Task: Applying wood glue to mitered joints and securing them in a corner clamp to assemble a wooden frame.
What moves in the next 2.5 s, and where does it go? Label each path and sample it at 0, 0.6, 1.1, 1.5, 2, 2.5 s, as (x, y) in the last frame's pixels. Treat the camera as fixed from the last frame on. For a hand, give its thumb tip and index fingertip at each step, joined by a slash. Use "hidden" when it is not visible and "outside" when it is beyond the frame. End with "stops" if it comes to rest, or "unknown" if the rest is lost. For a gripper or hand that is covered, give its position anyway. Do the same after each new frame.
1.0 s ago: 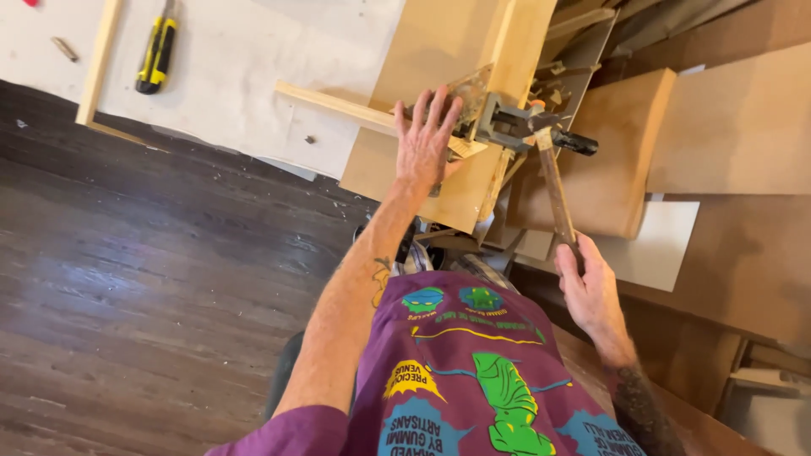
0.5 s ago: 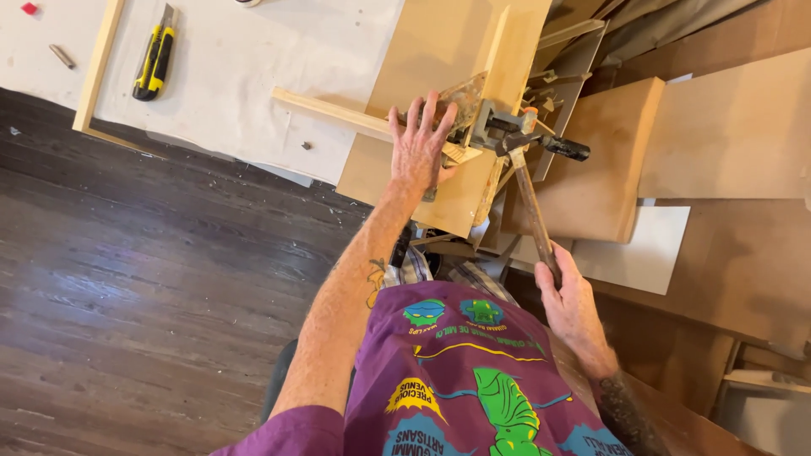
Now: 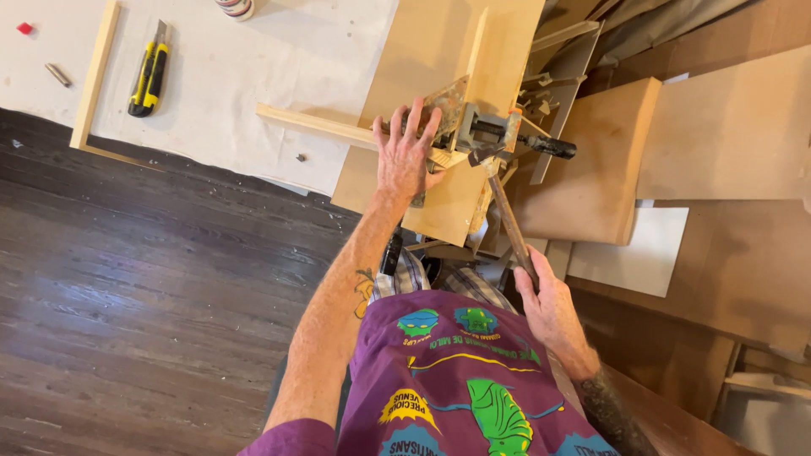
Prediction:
wooden-handled hammer: (504, 206) (497, 183) (490, 193) (479, 188) (512, 179) (532, 192)
left hand: (438, 171)/(438, 109) (442, 170)/(442, 108) (449, 172)/(441, 107) (446, 173)/(441, 108) (448, 173)/(441, 108) (453, 179)/(458, 123)
right hand: (518, 270)/(522, 247) (504, 243)/(505, 223) (503, 245)/(505, 228) (497, 243)/(499, 225) (514, 241)/(518, 220) (535, 256)/(535, 243)

